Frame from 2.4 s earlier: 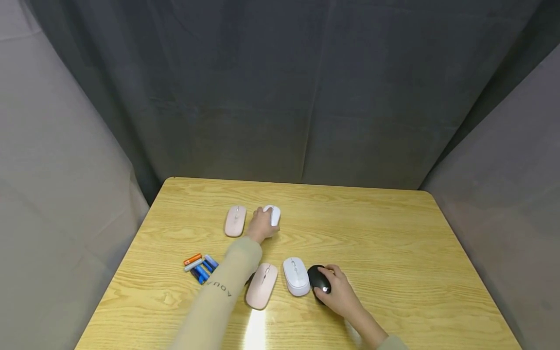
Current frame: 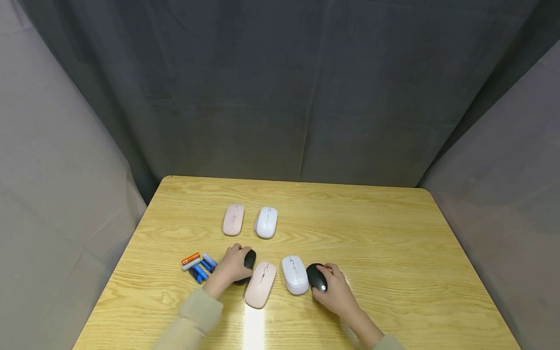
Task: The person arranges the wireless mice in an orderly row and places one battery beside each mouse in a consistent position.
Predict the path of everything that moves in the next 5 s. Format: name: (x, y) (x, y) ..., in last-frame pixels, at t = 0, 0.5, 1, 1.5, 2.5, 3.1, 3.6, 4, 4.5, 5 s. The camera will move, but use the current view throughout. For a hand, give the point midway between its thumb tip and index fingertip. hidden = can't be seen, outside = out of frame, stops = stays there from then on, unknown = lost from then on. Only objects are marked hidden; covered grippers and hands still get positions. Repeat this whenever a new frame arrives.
black mouse: (318, 279) (320, 261) (316, 221) (314, 224) (313, 225) stops
black mouse: (246, 266) (246, 266) (246, 266) (246, 266) (246, 266) (246, 266) (247, 265) (242, 265) (233, 262) (233, 262)
left hand: (259, 258) (261, 259) (261, 258) (261, 258) (261, 259) (261, 258) (261, 258) (255, 258) (247, 255) (247, 255)
right hand: (322, 274) (326, 256) (322, 218) (319, 220) (319, 219) (302, 243) (297, 267) stops

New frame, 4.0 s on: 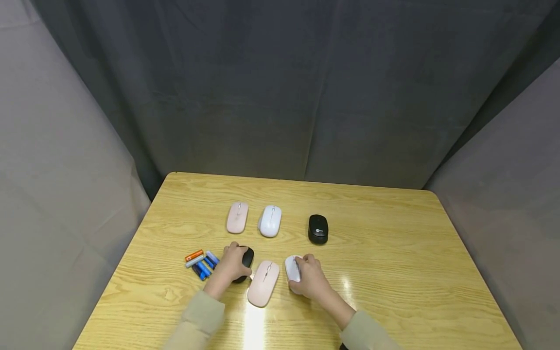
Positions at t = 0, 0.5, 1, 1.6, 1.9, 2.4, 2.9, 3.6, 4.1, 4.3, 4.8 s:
pink mouse: (263, 283) (263, 283) (263, 283) (263, 283) (263, 283) (263, 283) (268, 279) (268, 262) stops
white mouse: (294, 271) (294, 271) (294, 271) (294, 271) (294, 271) (294, 271) (294, 271) (294, 271) (293, 271) (295, 269) (311, 261)
left hand: (258, 257) (250, 253) (250, 253) (252, 254) (254, 249) (279, 269) (279, 277) (281, 259) stops
right hand: (301, 267) (301, 267) (301, 268) (301, 267) (301, 267) (301, 267) (300, 267) (301, 268) (300, 267) (302, 266) (317, 258)

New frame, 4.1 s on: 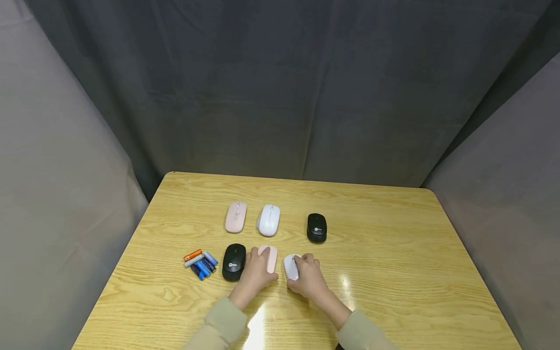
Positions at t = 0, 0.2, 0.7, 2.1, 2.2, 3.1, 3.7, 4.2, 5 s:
white mouse: (292, 269) (294, 267) (309, 260) (313, 264) stops
orange battery: (193, 255) (193, 255) (193, 255) (193, 255) (193, 255) (193, 255) (193, 255) (197, 251) (200, 245)
left hand: (281, 259) (280, 259) (280, 259) (279, 259) (279, 259) (224, 236) (208, 245) (207, 248) (212, 242)
right hand: (299, 266) (301, 264) (316, 256) (321, 261) stops

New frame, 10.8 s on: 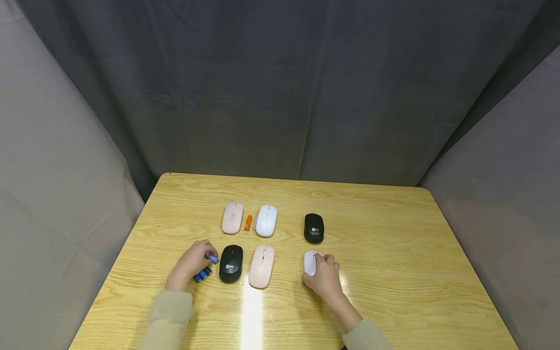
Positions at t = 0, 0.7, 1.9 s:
light blue battery: (213, 259) (213, 239) (267, 206)
left hand: (225, 257) (226, 238) (276, 205)

